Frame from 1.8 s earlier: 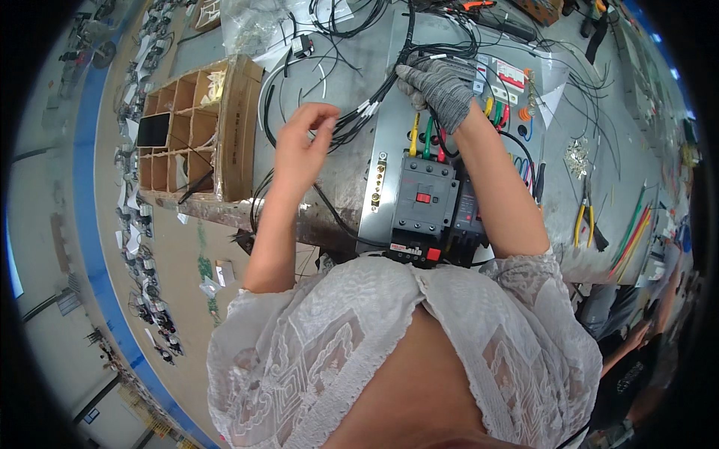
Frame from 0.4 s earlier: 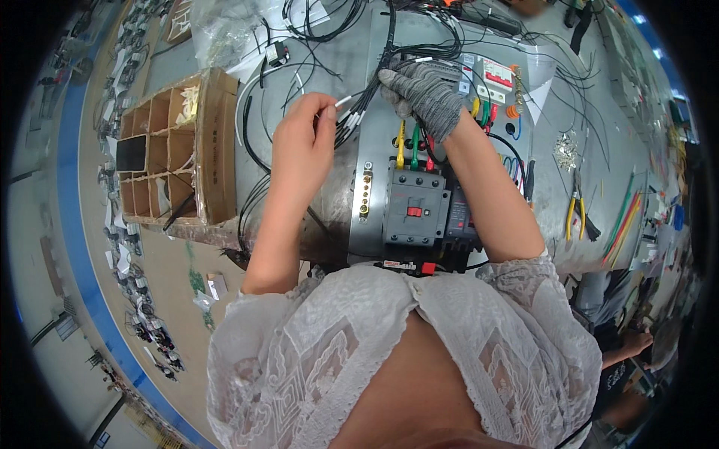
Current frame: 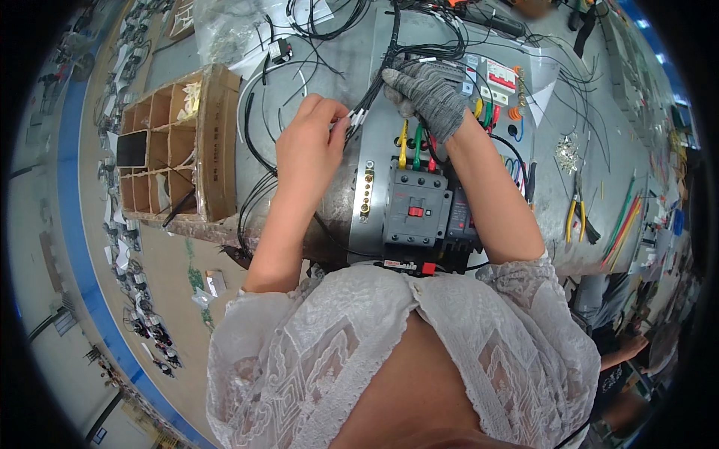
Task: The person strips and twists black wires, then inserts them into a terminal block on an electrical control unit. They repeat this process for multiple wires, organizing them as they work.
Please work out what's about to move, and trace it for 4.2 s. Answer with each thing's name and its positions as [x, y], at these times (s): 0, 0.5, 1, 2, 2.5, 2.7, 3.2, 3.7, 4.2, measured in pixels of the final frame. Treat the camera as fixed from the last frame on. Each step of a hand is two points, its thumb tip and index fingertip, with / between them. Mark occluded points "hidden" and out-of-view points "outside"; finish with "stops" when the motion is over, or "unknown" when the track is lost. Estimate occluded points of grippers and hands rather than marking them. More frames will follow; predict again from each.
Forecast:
left hand: [340, 118]/[339, 110] [341, 133]/[340, 128] [337, 116]/[337, 106] [378, 74]/[376, 60] [378, 71]/[378, 57] [379, 70]/[380, 55] [383, 69]/[384, 60] [293, 118]/[295, 113] [356, 183]/[359, 187]

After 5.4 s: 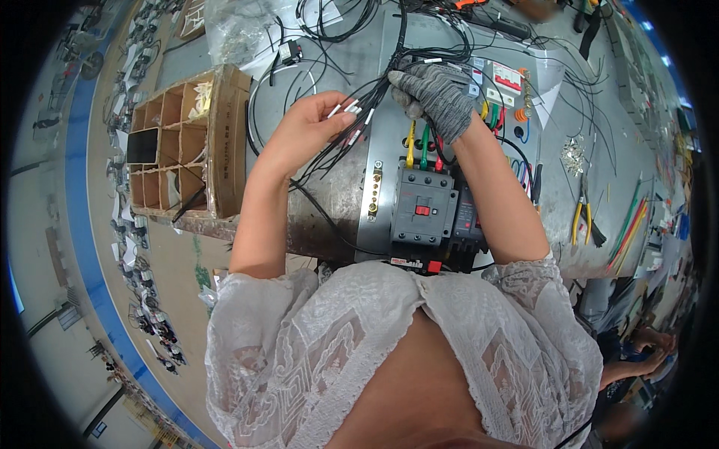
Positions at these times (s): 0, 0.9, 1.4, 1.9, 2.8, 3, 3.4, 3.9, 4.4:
left hand: [357, 115]/[361, 118] [354, 118]/[352, 112] [361, 121]/[355, 120] [367, 120]/[357, 122] [366, 112]/[367, 112] [367, 111]/[368, 112] [376, 103]/[358, 93] [374, 88]/[370, 75] [377, 89]/[373, 79]
right hand: [388, 73]/[395, 92] [385, 73]/[394, 91] [384, 72]/[391, 95] [383, 77]/[384, 80] [382, 85]/[383, 78] [381, 85]/[382, 78] [378, 97]/[379, 79] [393, 74]/[390, 85] [379, 95]/[382, 98]

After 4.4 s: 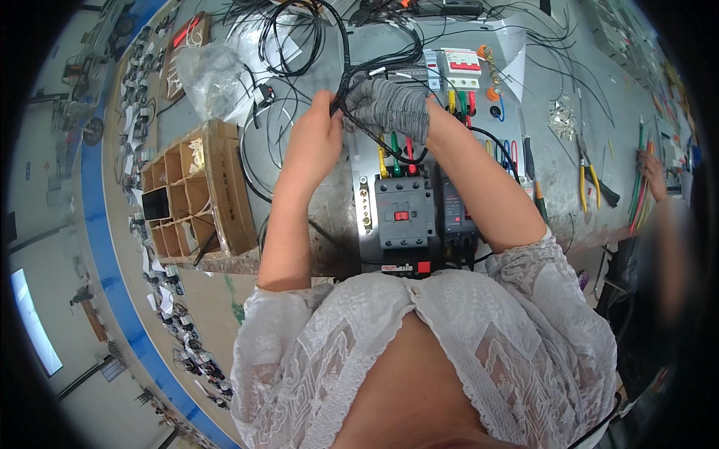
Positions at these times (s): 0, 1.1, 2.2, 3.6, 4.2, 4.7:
long black spiral cable wrap: [481, 131] [401, 144] [389, 167] [387, 167] [391, 167] [398, 171]
left hand: [339, 111]/[334, 103] [337, 86]/[333, 94] [341, 85]/[341, 99] [341, 85]/[342, 99] [341, 90]/[338, 93] [343, 104]/[334, 94]
right hand: [343, 117]/[349, 118] [356, 94]/[350, 82] [375, 42]/[368, 45] [371, 50]/[372, 49] [333, 81]/[347, 100] [333, 87]/[342, 98]

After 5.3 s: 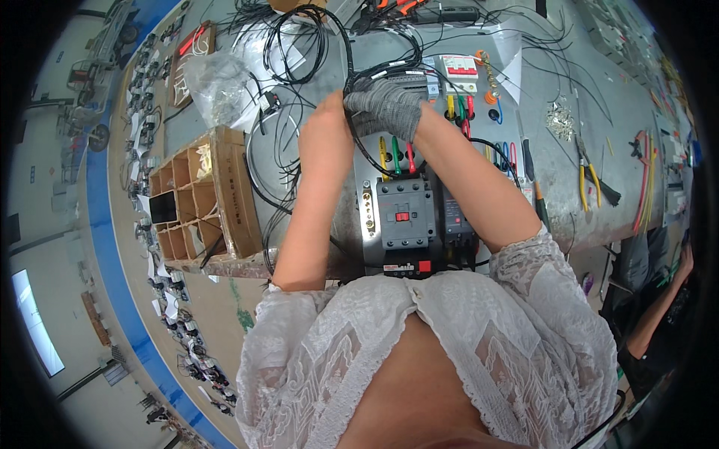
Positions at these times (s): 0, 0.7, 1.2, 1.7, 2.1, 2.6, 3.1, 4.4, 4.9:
black wire harness with white labels: [351, 80] [350, 77] [354, 69] [354, 70] [351, 68] [355, 72] [353, 68] [364, 70] [350, 72]
long black spiral cable wrap: [393, 175] [407, 147] [337, 243] [351, 238] [492, 147] [210, 308] [373, 133] [409, 132] [210, 357]
left hand: [339, 116]/[340, 97] [344, 102]/[349, 93] [340, 94]/[344, 82] [342, 67]/[334, 81] [310, 148]/[305, 137] outside [320, 97]/[323, 88] [371, 128]/[351, 126] [203, 388]/[204, 389]
right hand: [343, 99]/[343, 103] [345, 100]/[345, 101] [346, 80]/[347, 92] [352, 76]/[353, 86] [346, 76]/[344, 81] [350, 85]/[353, 92] [350, 93]/[354, 99] [353, 86]/[353, 94] [342, 96]/[344, 102]

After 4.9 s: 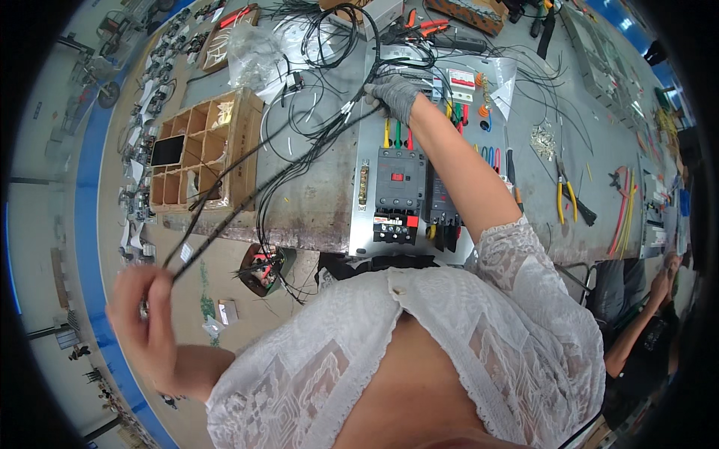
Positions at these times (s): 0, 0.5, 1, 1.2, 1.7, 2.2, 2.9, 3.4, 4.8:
black wire harness with white labels: [375, 68] [383, 70] [370, 68] [372, 74] [371, 77] [370, 80] [372, 79] [375, 73] [371, 87]
long black spiral cable wrap: [180, 273] [350, 303] [372, 215] [375, 211] [379, 214] [379, 207] [381, 206] [382, 199] [378, 219]
left hand: [167, 282]/[166, 287] [301, 200]/[305, 190] [378, 61]/[371, 68] [374, 63]/[370, 70] [373, 69]/[367, 73] [371, 89]/[368, 85] [371, 86]/[371, 81] [373, 83]/[371, 78] [371, 95]/[368, 89]
right hand: [363, 86]/[364, 92] [374, 92]/[376, 101] [371, 94]/[372, 100] [374, 99]/[375, 108] [374, 101]/[383, 103] [374, 101]/[381, 102] [383, 99]/[387, 100] [377, 73]/[387, 63] [381, 79]/[373, 77]

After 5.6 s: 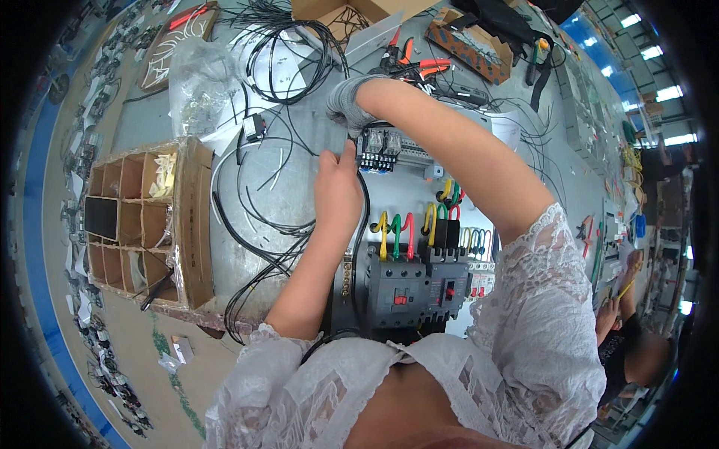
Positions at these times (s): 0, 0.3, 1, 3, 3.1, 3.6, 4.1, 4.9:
long black spiral cable wrap: [354, 286] [353, 287] [353, 275] [353, 282] [354, 281] [353, 285] [353, 297] [356, 310]
left hand: [348, 171]/[350, 145] [348, 174]/[353, 145] [346, 171]/[353, 143] [351, 162]/[353, 138] [352, 162]/[352, 140] [352, 161]/[349, 141] [347, 176]/[343, 163] [346, 171]/[339, 160]
right hand: [360, 129]/[349, 124] [364, 125]/[353, 118] [377, 89]/[372, 84] [362, 116]/[370, 112] [365, 115]/[373, 113] [365, 129]/[356, 121] [362, 124]/[359, 115] unknown

